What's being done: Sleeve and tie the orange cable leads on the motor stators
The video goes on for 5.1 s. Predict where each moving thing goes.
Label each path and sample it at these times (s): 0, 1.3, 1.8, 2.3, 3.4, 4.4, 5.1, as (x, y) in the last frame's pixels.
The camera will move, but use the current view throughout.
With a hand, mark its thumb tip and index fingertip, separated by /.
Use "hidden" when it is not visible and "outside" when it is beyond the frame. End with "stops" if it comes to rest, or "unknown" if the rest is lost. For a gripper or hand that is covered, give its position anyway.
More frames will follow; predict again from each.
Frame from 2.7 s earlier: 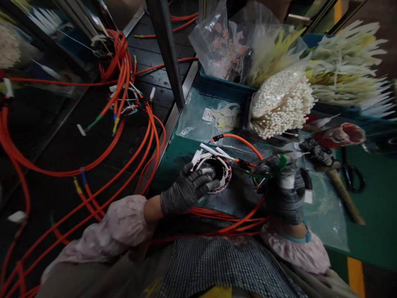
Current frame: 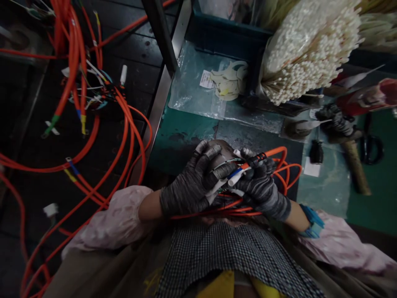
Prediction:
motor stator with orange cable leads: (226, 167) (235, 163) (237, 161) (223, 143) stops
left hand: (220, 187)/(238, 165) (233, 179)/(253, 160) (234, 180)/(253, 164) (222, 157)/(221, 114) (214, 160)/(224, 161) (224, 161)/(220, 158) (224, 161)/(222, 160)
right hand: (225, 178)/(236, 155) (244, 177)/(238, 169) (237, 175)/(236, 154) unknown

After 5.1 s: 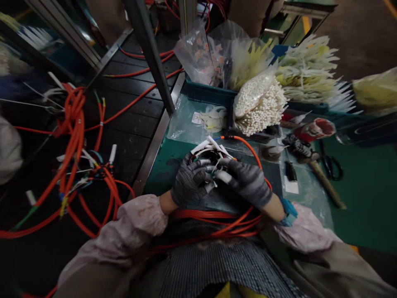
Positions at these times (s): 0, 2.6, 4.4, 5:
motor stator with orange cable leads: (210, 164) (201, 167) (202, 162) (200, 163)
left hand: (213, 182)/(211, 180) (185, 177)/(191, 178) (205, 180)/(200, 174) (205, 181)/(201, 175)
right hand: (214, 173)/(213, 167) (210, 149)/(210, 140) (221, 201)/(214, 195) (205, 171)/(202, 169)

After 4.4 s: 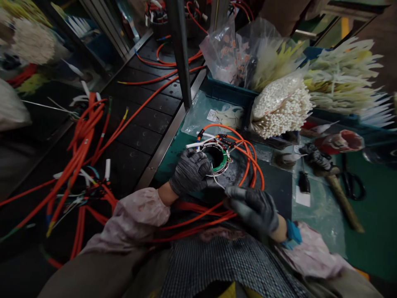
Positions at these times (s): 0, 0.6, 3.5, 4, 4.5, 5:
motor stator with orange cable leads: (213, 158) (211, 158) (218, 179) (227, 179) (240, 173) (246, 167)
small white glue bottle with nozzle: (290, 158) (290, 158) (230, 201) (238, 200) (258, 190) (262, 180)
left hand: (213, 176)/(209, 170) (214, 177)/(210, 170) (215, 181)/(220, 166) (224, 177)/(233, 161) (248, 161)/(245, 158) (255, 159)/(249, 157)
right hand: (228, 197)/(222, 191) (216, 167)/(213, 164) (225, 202)/(225, 195) (234, 201)/(232, 195) (253, 190)/(249, 185) (256, 181)/(256, 177)

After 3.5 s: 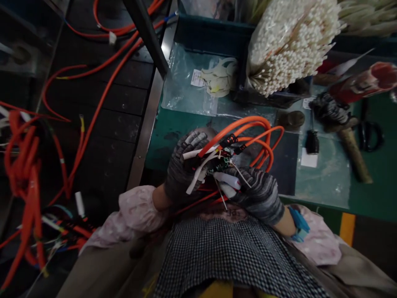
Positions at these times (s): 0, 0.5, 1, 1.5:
motor stator with orange cable leads: (211, 159) (222, 158) (237, 146) (244, 139)
small white glue bottle with nozzle: (228, 180) (238, 176) (263, 163) (268, 151)
left hand: (208, 161)/(212, 144) (218, 155)/(227, 135) (246, 131)/(242, 127) (255, 127)/(247, 125)
right hand: (223, 181)/(222, 174) (232, 179)/(230, 172) (252, 164)/(248, 158) (256, 153)/(256, 148)

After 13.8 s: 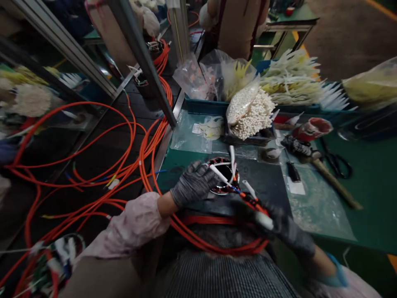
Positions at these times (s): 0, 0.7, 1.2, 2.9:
motor stator with orange cable leads: (221, 176) (210, 181) (210, 182) (200, 170)
left hand: (219, 196)/(220, 180) (209, 187)/(205, 186) (184, 162)/(184, 158) (205, 184)/(201, 181)
right hand: (250, 211)/(248, 208) (261, 182)/(254, 173) (230, 151)/(221, 150) (258, 219)/(248, 214)

